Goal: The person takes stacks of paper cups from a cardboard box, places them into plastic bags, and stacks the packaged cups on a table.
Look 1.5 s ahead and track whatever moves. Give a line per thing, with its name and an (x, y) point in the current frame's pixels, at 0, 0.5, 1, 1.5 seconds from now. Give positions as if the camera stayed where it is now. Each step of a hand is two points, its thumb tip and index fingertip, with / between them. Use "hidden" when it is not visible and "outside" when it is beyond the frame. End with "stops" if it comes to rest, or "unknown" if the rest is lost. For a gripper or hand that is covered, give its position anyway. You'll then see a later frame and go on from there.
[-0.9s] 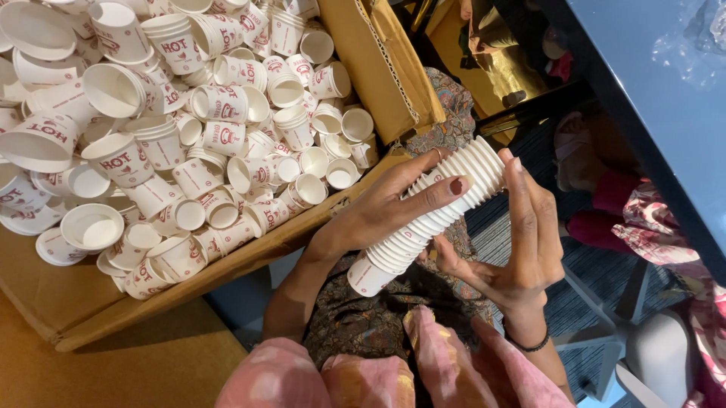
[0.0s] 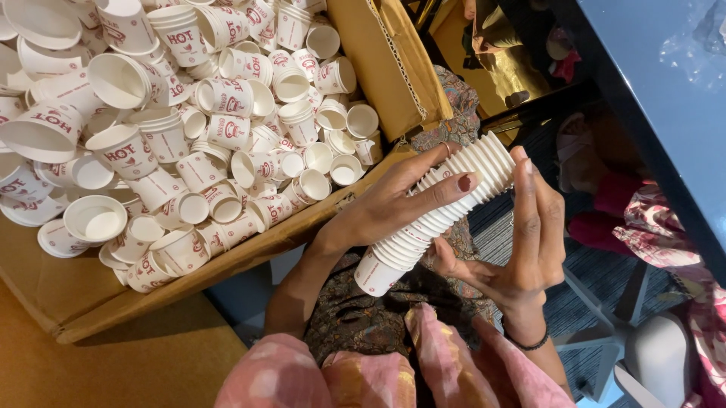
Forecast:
stack of white paper cups: (434, 213) (434, 210) (434, 209) (425, 189)
left hand: (465, 185)/(479, 166) (462, 183)/(475, 166) (460, 178)/(477, 160) (414, 158)/(441, 133)
right hand: (432, 222)/(526, 165) (421, 229)/(520, 161) (413, 245)/(517, 161) (422, 265)/(505, 208)

